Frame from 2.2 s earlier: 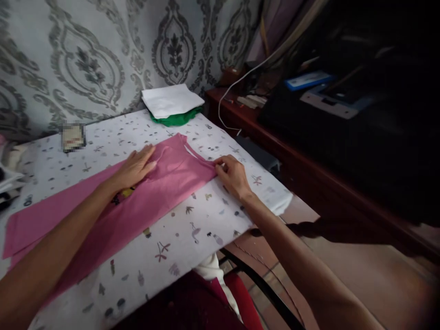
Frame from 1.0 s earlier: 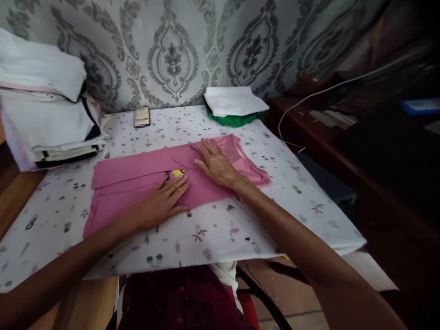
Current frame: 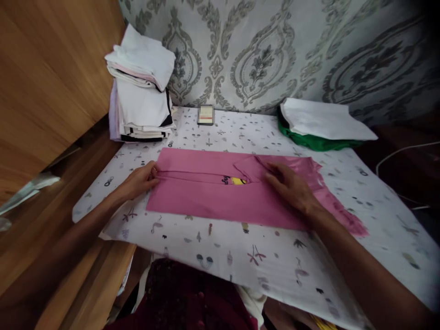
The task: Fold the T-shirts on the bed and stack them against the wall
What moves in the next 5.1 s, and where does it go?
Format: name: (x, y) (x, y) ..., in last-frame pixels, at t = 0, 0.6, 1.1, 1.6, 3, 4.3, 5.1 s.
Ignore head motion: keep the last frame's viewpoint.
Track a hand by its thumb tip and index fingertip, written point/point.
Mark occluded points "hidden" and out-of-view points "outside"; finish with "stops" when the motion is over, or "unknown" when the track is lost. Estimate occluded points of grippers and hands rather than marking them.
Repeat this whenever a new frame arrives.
left hand: (160, 179)/(159, 174) (156, 178)/(153, 180) (156, 179)/(157, 172) (159, 202)/(174, 187) (246, 186)/(245, 185) (274, 173)/(275, 174) (291, 142)/(286, 141)
right hand: (265, 173)/(263, 162) (214, 185)/(212, 189) (212, 183)/(207, 181) (247, 193)/(242, 182) (322, 179)/(317, 178) (327, 188)/(314, 185) (298, 180)/(290, 173)

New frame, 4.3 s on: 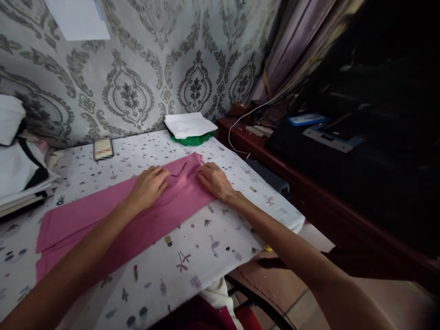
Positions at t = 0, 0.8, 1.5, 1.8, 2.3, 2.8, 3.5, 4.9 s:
pink T-shirt: (141, 204) (144, 207) (145, 207) (146, 206) (145, 208) (151, 204) (143, 208) (166, 197)
left hand: (166, 182)/(170, 181) (168, 153)/(165, 153) (166, 173)/(171, 174) (150, 178)/(156, 178) (144, 181)/(150, 177) (54, 211)/(61, 206) (48, 213)/(44, 209) (141, 171)/(136, 178)
right hand: (201, 174)/(196, 175) (188, 176)/(184, 172) (189, 176)/(186, 171) (196, 172)/(192, 171) (186, 180)/(181, 174) (154, 207)/(150, 204) (48, 298)/(40, 295) (156, 226)/(159, 227)

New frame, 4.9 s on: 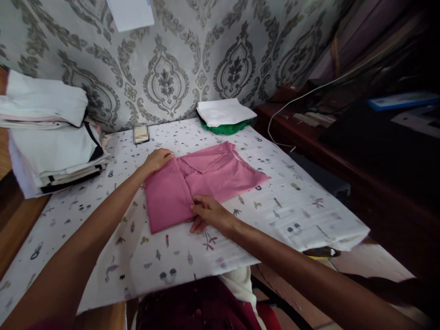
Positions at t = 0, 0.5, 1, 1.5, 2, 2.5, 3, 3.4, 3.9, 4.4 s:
pink T-shirt: (196, 182) (196, 179) (196, 182) (195, 185) (195, 181) (194, 182) (225, 171) (235, 171) (234, 171) (231, 164)
left hand: (173, 155)/(168, 161) (159, 162)/(160, 163) (163, 172)/(164, 165) (163, 179)/(164, 170) (148, 177)/(145, 167) (148, 168)/(143, 158) (201, 123)/(200, 121) (242, 135)/(239, 135) (241, 138)/(240, 132) (247, 187)/(238, 168)
right hand: (187, 206)/(189, 207) (182, 175)/(181, 177) (182, 173)/(181, 175) (190, 211)/(194, 212) (182, 207)/(181, 203) (168, 221)/(162, 221) (238, 189)/(240, 186) (266, 184)/(267, 180) (268, 176)/(272, 175) (246, 158)/(238, 160)

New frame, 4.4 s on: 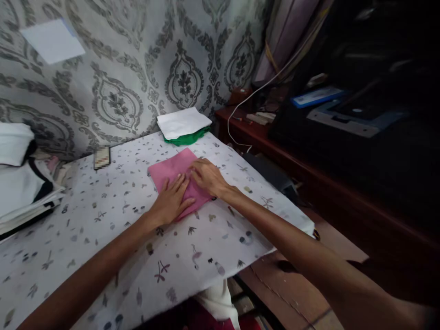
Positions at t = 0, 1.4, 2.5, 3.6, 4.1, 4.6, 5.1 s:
pink T-shirt: (180, 179) (181, 186) (181, 183) (170, 148) (181, 122) (180, 120) (166, 124)
left hand: (196, 201)/(190, 180) (167, 218)/(176, 215) (170, 201)/(164, 204) (153, 159)/(149, 150) (170, 125)/(166, 123) (164, 126)/(163, 128) (60, 156)/(68, 150)
right hand: (192, 171)/(188, 173) (176, 162)/(174, 155) (178, 163)/(176, 158) (194, 134)/(193, 133) (201, 120)/(201, 121) (200, 117)/(202, 114) (178, 140)/(179, 142)

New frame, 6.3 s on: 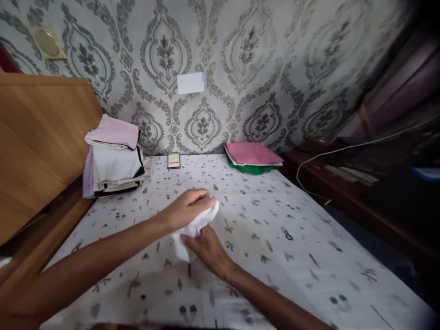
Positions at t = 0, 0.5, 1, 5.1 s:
white T-shirt: (197, 223) (169, 198) (199, 209) (197, 147)
left hand: (217, 195)/(202, 205) (154, 168)/(154, 177) (142, 181)/(135, 185) (139, 128)/(144, 123)
right hand: (181, 236)/(180, 221) (232, 251)/(236, 251) (282, 196)/(286, 203) (333, 101)/(358, 92)

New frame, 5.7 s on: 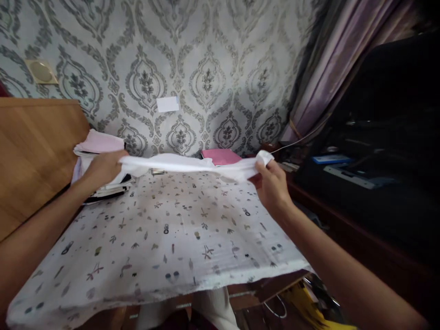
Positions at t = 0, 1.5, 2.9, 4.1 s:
white T-shirt: (186, 166) (183, 228) (194, 214) (183, 233)
left hand: (118, 164)/(127, 160) (198, 188)/(202, 186) (241, 199)/(241, 199) (151, 193)/(150, 189)
right hand: (253, 158)/(256, 159) (247, 209)/(246, 208) (264, 238)/(280, 244) (205, 190)/(202, 184)

